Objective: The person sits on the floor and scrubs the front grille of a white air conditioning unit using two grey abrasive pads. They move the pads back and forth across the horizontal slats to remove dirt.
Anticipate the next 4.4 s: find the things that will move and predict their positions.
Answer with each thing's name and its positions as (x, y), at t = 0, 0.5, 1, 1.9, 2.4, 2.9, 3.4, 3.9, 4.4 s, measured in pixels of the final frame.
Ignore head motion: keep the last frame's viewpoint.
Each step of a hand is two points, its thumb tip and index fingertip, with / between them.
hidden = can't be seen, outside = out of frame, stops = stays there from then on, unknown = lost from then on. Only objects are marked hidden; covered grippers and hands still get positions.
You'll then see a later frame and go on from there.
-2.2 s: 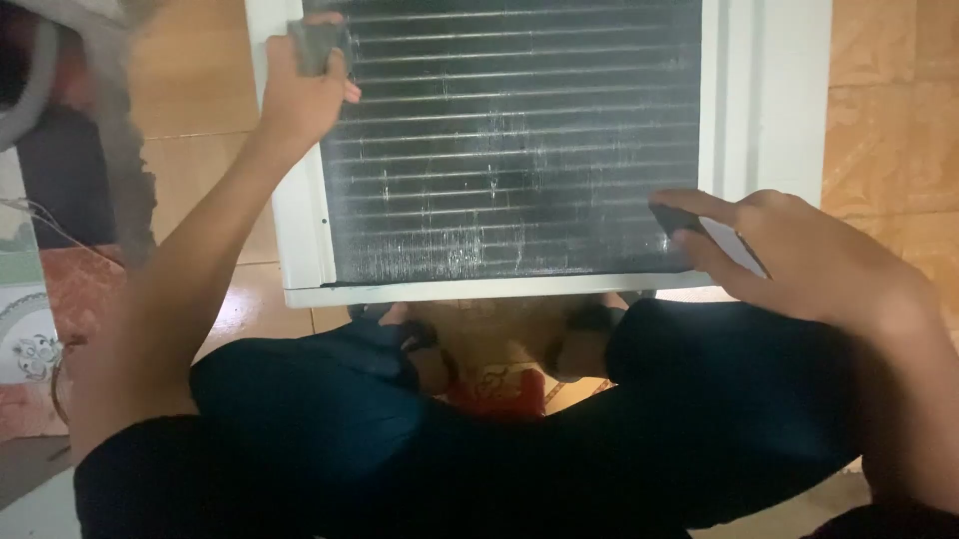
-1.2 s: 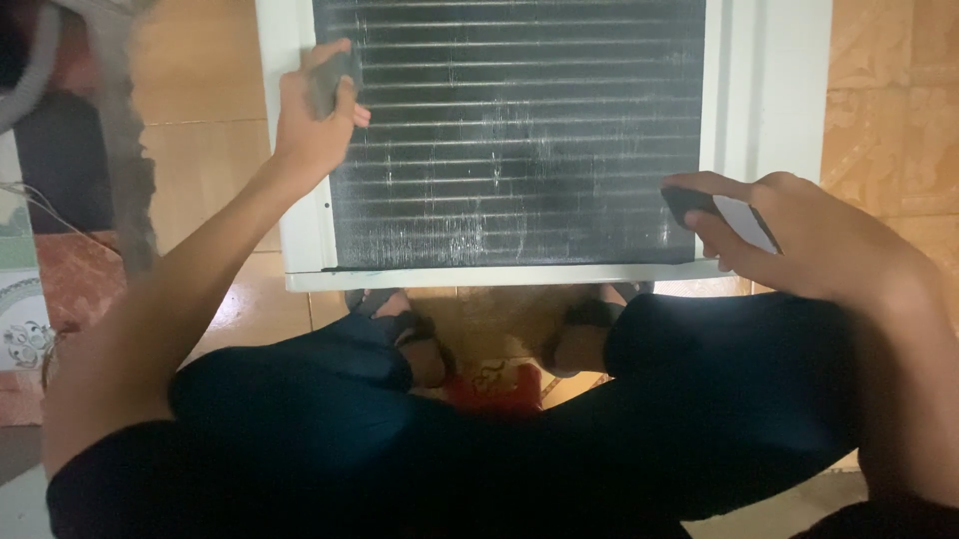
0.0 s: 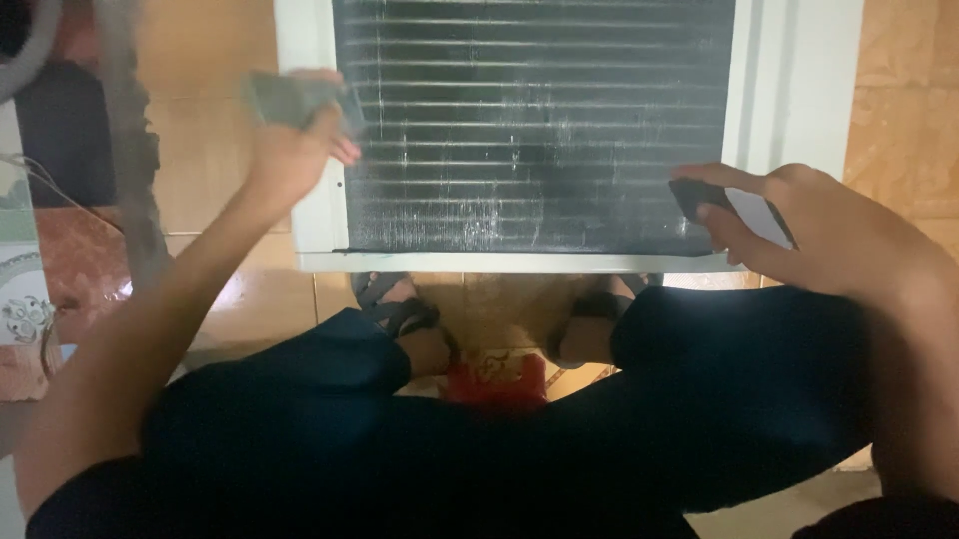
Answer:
plain grey scraper pad: (300, 102) (309, 63) (327, 55) (327, 50) stops
grey scraper pad with white label: (734, 210) (556, 134) (430, 30) (428, 40) (426, 42) (427, 49) stops
left hand: (330, 111)/(337, 79) (336, 69)/(342, 46) (352, 57)/(359, 35) (353, 54)/(361, 35) (354, 54)/(365, 44) (351, 51)/(362, 38) (355, 53)/(368, 52) (353, 51)/(370, 68) (351, 49)/(369, 78)
right hand: (702, 213)/(677, 173) (538, 143)/(511, 131) (419, 50)/(403, 36) (418, 55)/(402, 33) (413, 57)/(396, 39) (408, 58)/(395, 37) (414, 59)/(399, 41) (423, 61)/(403, 39) (425, 57)/(401, 34)

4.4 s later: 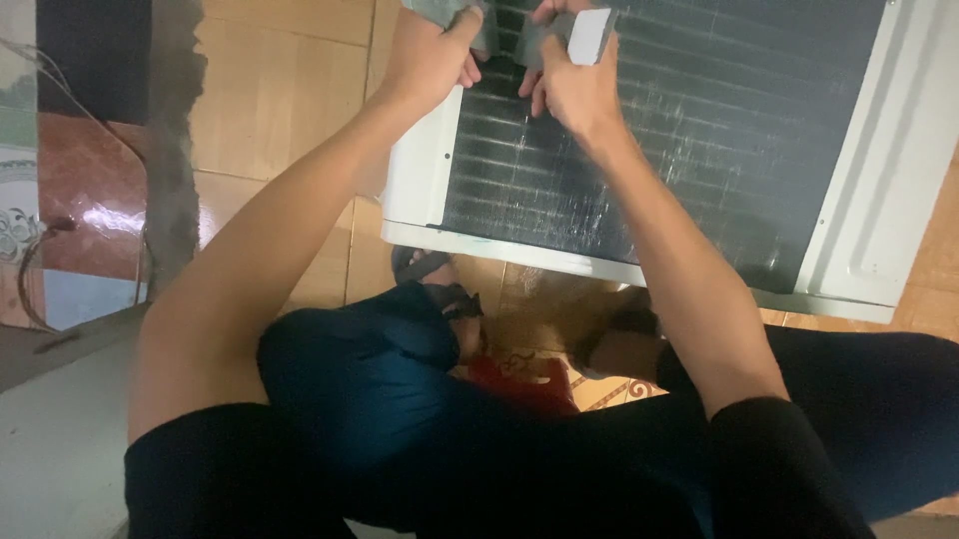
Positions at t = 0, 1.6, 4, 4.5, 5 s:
plain grey scraper pad: (448, 7) (468, 23) hidden (473, 34) (474, 32)
grey scraper pad with white label: (569, 37) (525, 50) (477, 145) (463, 201) (452, 268)
right hand: (555, 45)/(539, 13) (520, 64)/(509, 18) (479, 74)/(486, 129) (454, 140)/(473, 177) (444, 210)/(465, 243)

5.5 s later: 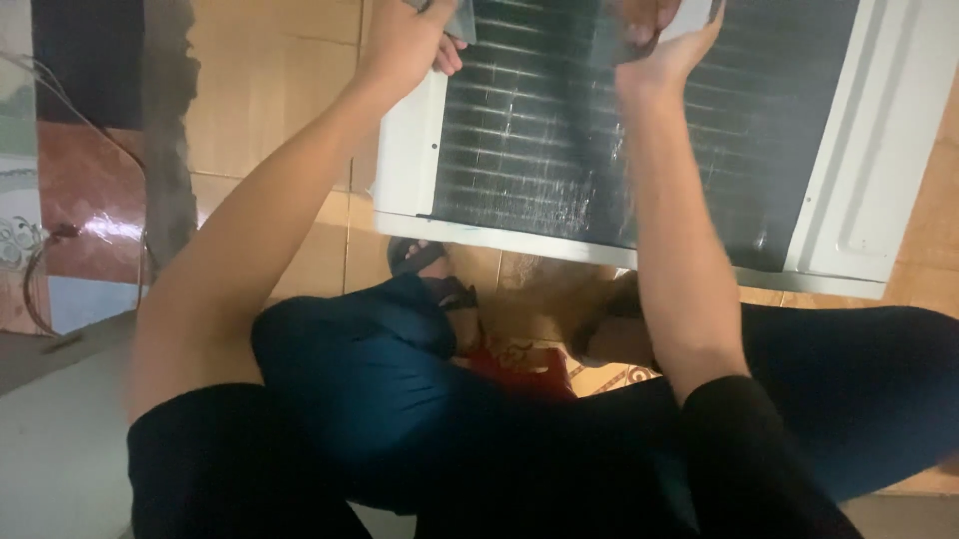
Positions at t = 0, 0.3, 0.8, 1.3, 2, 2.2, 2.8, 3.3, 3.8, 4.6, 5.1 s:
plain grey scraper pad: (453, 12) (427, 5) (452, 18) (511, 69) (512, 71) (509, 73) (468, 11) (444, 1) (444, 5) (441, 18) (440, 12)
grey scraper pad with white label: (665, 25) (645, 40) (623, 48) (611, 97) (593, 201) (601, 242) (586, 134) (583, 64) (602, 36) (636, 47) (638, 47)
left hand: outside/(455, 50) (450, 12)/(462, 16) (472, 39)/(493, 17) (526, 92)/(547, 76) (524, 94)/(541, 79) (520, 94)/(540, 77) (477, 40)/(492, 28) outside/(467, 32) (466, 21)/(481, 3) (458, 31)/(478, 9) (460, 27)/(476, 2)
right hand: (714, 1)/(677, 8) outside/(656, 33) outside/(616, 49) (631, 28)/(602, 93) (601, 141)/(586, 200) (614, 182)/(594, 232) (628, 73)/(584, 139) (654, 4)/(593, 60) outside/(593, 0) (671, 4)/(623, 17) (669, 3)/(624, 9)

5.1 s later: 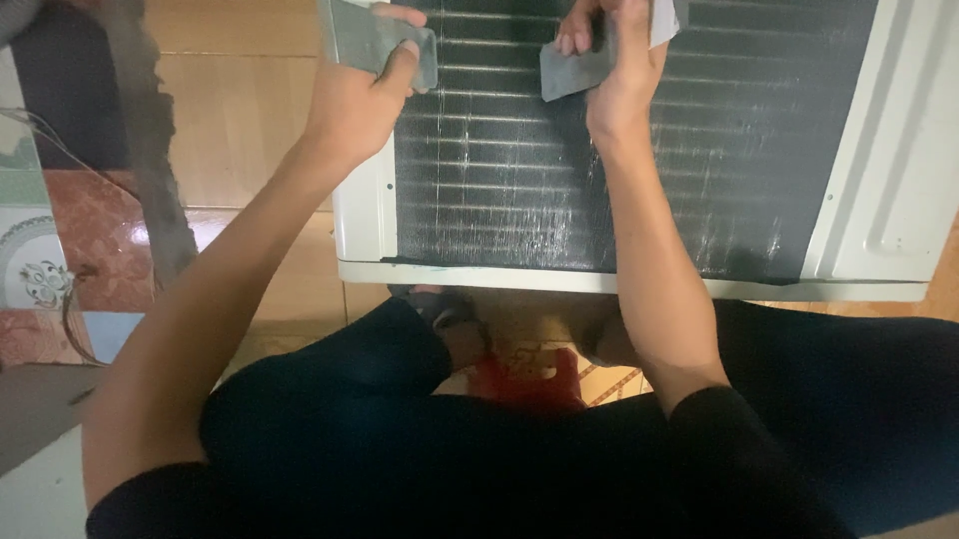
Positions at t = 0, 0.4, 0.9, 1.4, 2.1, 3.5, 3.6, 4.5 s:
plain grey scraper pad: (382, 42) (382, 44) (379, 41) (378, 38) (384, 37) (413, 67) (418, 82) (420, 96)
left hand: (407, 53)/(419, 24) (407, 55)/(421, 24) (405, 49)/(418, 21) (406, 45)/(418, 19) (407, 46)/(420, 18) (422, 83)/(439, 50) (425, 98)/(441, 66) (421, 114)/(436, 79)
right hand: (634, 1)/(586, 9) (630, 2)/(581, 15) (627, 5)/(582, 16) (620, 6)/(580, 17) (615, 6)/(572, 17) (604, 8)/(568, 16) stops

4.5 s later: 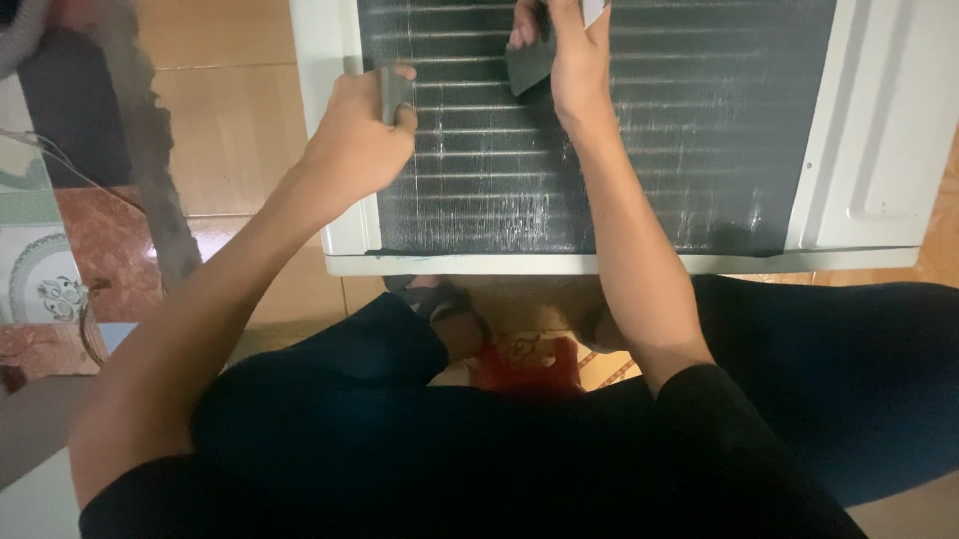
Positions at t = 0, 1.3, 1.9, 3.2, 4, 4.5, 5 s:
plain grey scraper pad: (394, 94) (392, 101) (437, 15) (468, 25) (468, 54) (476, 122) (482, 166)
grey scraper pad with white label: (554, 45) (560, 16) outside (689, 53) (660, 162) stops
left hand: (396, 112)/(410, 77) (395, 112)/(400, 81) (460, 28)/outside (477, 53)/(497, 29) (484, 84)/(489, 68) (495, 146)/(497, 125) (494, 186)/(500, 160)
right hand: outside outside outside (669, 81)/(657, 96) (644, 189)/(632, 173) (645, 191)/(635, 174) (647, 191)/(637, 167)

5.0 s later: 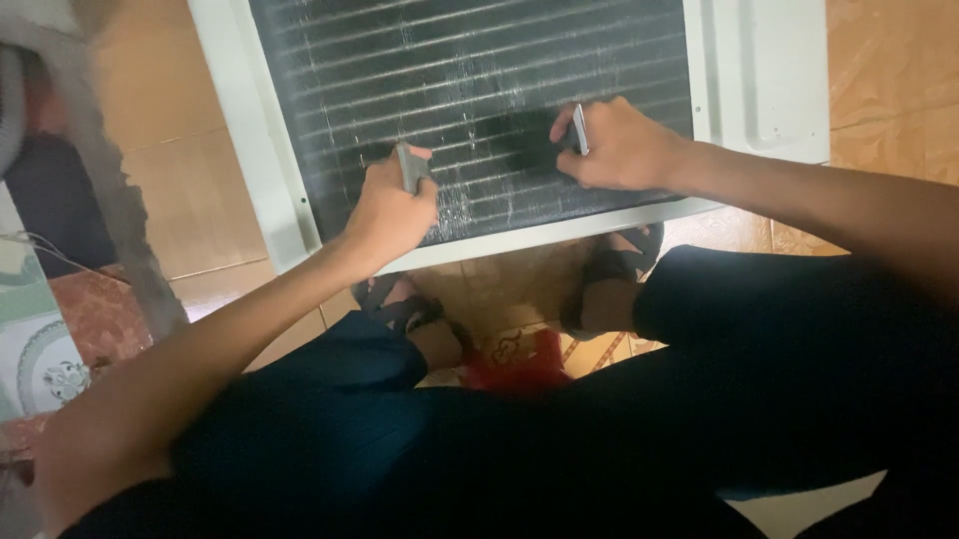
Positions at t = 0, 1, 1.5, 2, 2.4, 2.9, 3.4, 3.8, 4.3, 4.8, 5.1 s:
plain grey scraper pad: (411, 168) (397, 186) (382, 187) (386, 196) (397, 202) (391, 197) (397, 201) (403, 201) (405, 206) (392, 205) (389, 203)
left hand: (423, 182)/(429, 159) (412, 192)/(424, 164) (404, 191)/(417, 164) (409, 197)/(420, 168) (416, 201)/(426, 170) (412, 195)/(423, 167) (419, 205)/(424, 171) (418, 207)/(425, 176) (419, 210)/(425, 175) (410, 210)/(424, 181) (409, 207)/(420, 180)

